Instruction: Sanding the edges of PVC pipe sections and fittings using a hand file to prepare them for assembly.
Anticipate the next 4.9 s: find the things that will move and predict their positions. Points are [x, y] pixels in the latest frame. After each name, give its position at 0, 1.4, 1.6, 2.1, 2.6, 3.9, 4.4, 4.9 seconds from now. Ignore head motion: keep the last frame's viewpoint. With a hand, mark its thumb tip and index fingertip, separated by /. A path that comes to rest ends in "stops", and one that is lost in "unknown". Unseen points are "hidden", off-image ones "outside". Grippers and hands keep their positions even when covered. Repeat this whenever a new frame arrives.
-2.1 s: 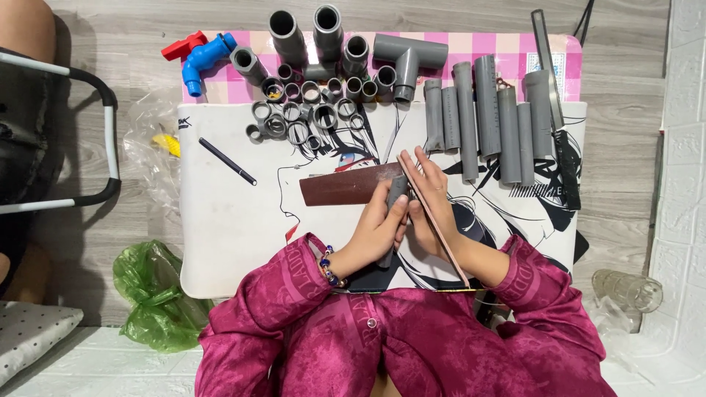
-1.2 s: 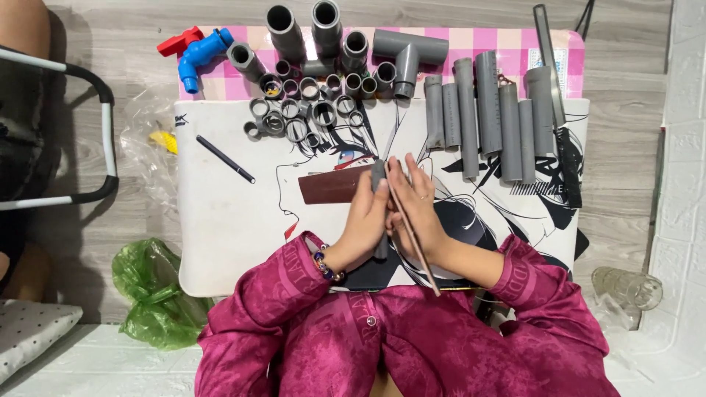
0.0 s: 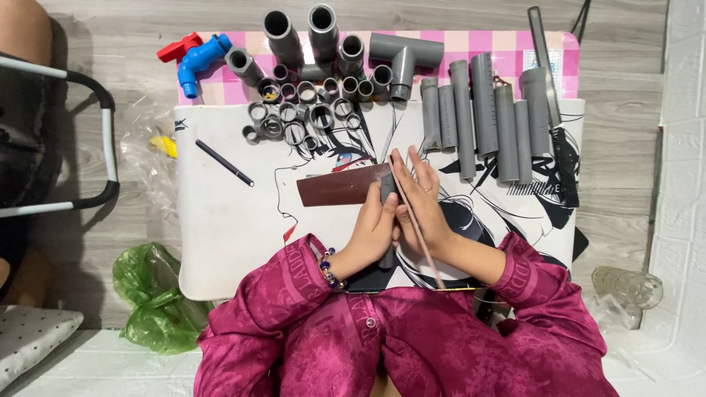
short gray PVC pipe: [386, 219] [380, 215] [381, 216] [368, 204] [385, 222] [387, 229] [383, 225] [381, 222]
long black hand file: [416, 223] [434, 218] [429, 217] [464, 200] [459, 183] [452, 175] [440, 194] [431, 196]
left hand: [389, 193]/[398, 190] [387, 184]/[400, 190] [387, 186]/[399, 193] [358, 165]/[380, 167] [394, 190]/[409, 191] [396, 195]/[408, 200] [389, 190]/[402, 195] [384, 187]/[400, 187]
right hand: [397, 210]/[395, 157] [409, 200]/[400, 160] [408, 203]/[400, 159] [451, 181]/[435, 134] [433, 186]/[427, 163] [428, 176]/[413, 172] [418, 200]/[403, 175] [408, 196]/[396, 173]

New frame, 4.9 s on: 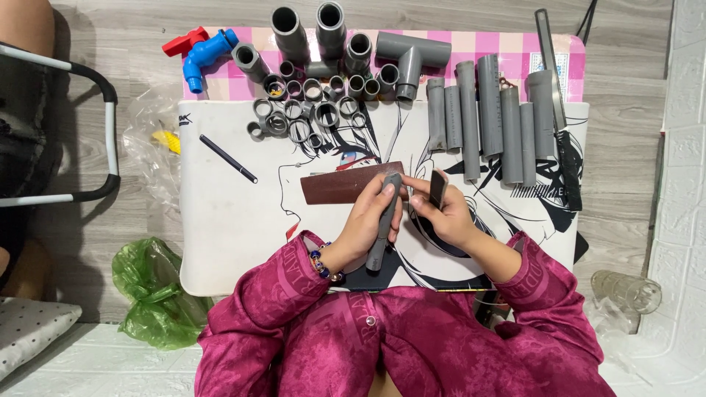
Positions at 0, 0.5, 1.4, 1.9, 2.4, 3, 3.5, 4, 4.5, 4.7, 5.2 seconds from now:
short gray PVC pipe: [384, 222] [391, 230] [396, 240] [395, 239] [395, 237] [393, 228] [378, 218] [381, 220] [369, 206] [374, 213] [388, 206]
long black hand file: [436, 196] [454, 183] [444, 172] [442, 174] [441, 173] [455, 215] [431, 220] [429, 214] [446, 228] [459, 196] [465, 193]
left hand: [388, 186]/[404, 187] [401, 194]/[414, 202] [413, 210]/[425, 211] [408, 207]/[423, 204] [410, 206]/[424, 207] [406, 199]/[414, 201] [385, 187]/[396, 184] [389, 188]/[400, 188] [353, 161]/[381, 175] [362, 168]/[390, 193] [388, 181]/[397, 169]
right hand: [413, 196]/[400, 172] [416, 190]/[409, 177] [425, 176]/[414, 197] [432, 195]/[412, 193] [426, 181]/[410, 192] [430, 193]/[424, 166] [406, 217]/[399, 203] [406, 214]/[397, 195] [419, 241]/[415, 213] [438, 186]/[430, 169] [452, 196]/[439, 169]

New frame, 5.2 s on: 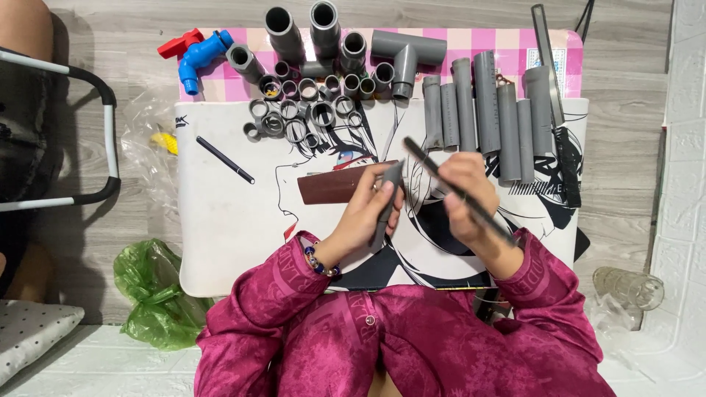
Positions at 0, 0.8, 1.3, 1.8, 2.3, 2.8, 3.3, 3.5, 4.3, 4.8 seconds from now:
short gray PVC pipe: [385, 207] [381, 214] [377, 221] [382, 228] [385, 227] [380, 226] [374, 221] [372, 217] [372, 217] [383, 223]
long black hand file: [460, 193] [429, 216] [425, 219] stops
left hand: [384, 182]/[393, 169] [393, 200]/[394, 177] [394, 202]/[391, 184] [403, 214]/[397, 196] [406, 216]/[404, 194] [400, 209]/[398, 191] [388, 202]/[391, 177] [381, 198]/[386, 176] [390, 201]/[387, 175] [403, 214]/[398, 193]
right hand: [447, 196]/[434, 170] [411, 216]/[403, 200] [408, 220]/[398, 205] stops

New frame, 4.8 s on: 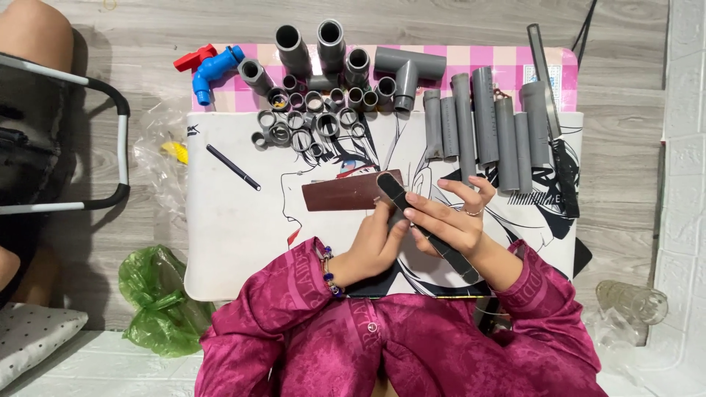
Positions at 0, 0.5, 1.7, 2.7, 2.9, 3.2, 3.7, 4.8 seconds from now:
short gray PVC pipe: [387, 232] [382, 228] [389, 228] [402, 231] [402, 231] [402, 230] [401, 234] [390, 222]
long black hand file: [428, 228] [426, 230] [447, 169] [439, 180] [439, 184] [443, 177] [446, 182] [455, 190]
left hand: [406, 223]/[402, 203] [400, 214]/[399, 194] [388, 194]/[409, 212] [404, 207]/[424, 205] [405, 207]/[427, 202] [404, 195]/[414, 230] [404, 210]/[423, 194] [387, 195]/[413, 194]
right hand: [411, 229]/[402, 214] [411, 230]/[401, 217] [468, 161]/[440, 163] [468, 167]/[434, 181] [466, 173]/[432, 186] [471, 168]/[441, 180] [476, 172]/[448, 186] [439, 198]/[442, 192]

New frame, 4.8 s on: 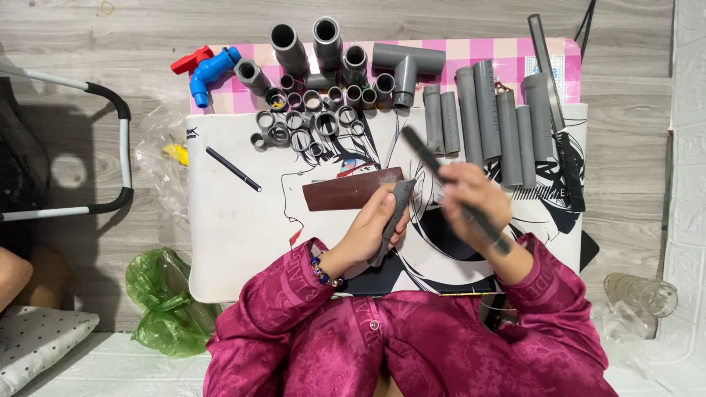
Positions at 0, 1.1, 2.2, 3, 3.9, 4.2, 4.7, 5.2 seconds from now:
short gray PVC pipe: [390, 223] [392, 230] [389, 228] [392, 227] [399, 241] [399, 240] [392, 230] [391, 229]
long black hand file: [456, 190] [456, 161] [425, 204] [456, 193] [484, 184] [486, 158] [439, 180] [441, 181]
left hand: [387, 195]/[413, 194] [392, 197]/[417, 208] [410, 218]/[400, 199] [391, 196]/[416, 192] [403, 209]/[422, 215] [407, 216]/[423, 214] [396, 203]/[410, 203] [391, 201]/[410, 202]
right hand: [440, 198]/[442, 191] [465, 161]/[447, 148] [415, 211]/[408, 210] [433, 194]/[430, 164] [495, 170]/[467, 185] [514, 157]/[480, 134] [455, 180]/[447, 178] [453, 188]/[446, 181]

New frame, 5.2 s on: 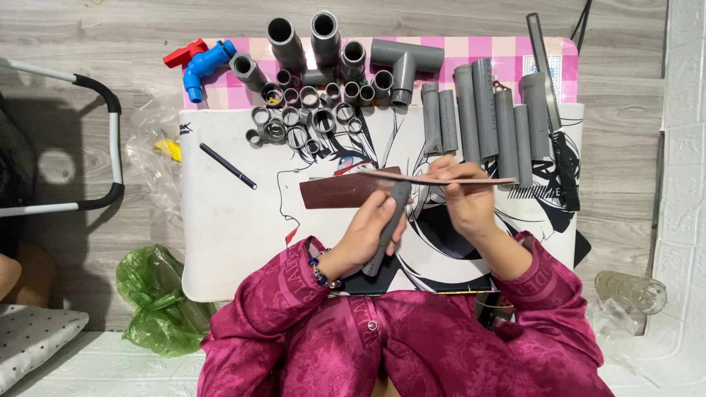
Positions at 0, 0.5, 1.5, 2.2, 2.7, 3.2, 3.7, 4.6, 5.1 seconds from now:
short gray PVC pipe: [387, 228] [388, 227] [385, 224] [385, 225] [379, 211] [389, 215] [383, 225] [380, 230] [379, 231]
long black hand file: [437, 180] [443, 178] [442, 162] [430, 176] [478, 151] [474, 159] stops
left hand: [387, 199]/[405, 201] [388, 196]/[406, 201] [386, 197]/[404, 193] [383, 198]/[399, 188] [376, 184]/[384, 153] [387, 191]/[399, 164] [376, 179]/[388, 194] [377, 194]/[377, 212] [373, 192]/[376, 209]
right hand: [450, 186]/[442, 180] [458, 183]/[447, 180] [470, 162]/[453, 151] [457, 180]/[432, 176] [518, 142]/[491, 137] [507, 140]/[481, 144] [506, 139]/[481, 145] stops

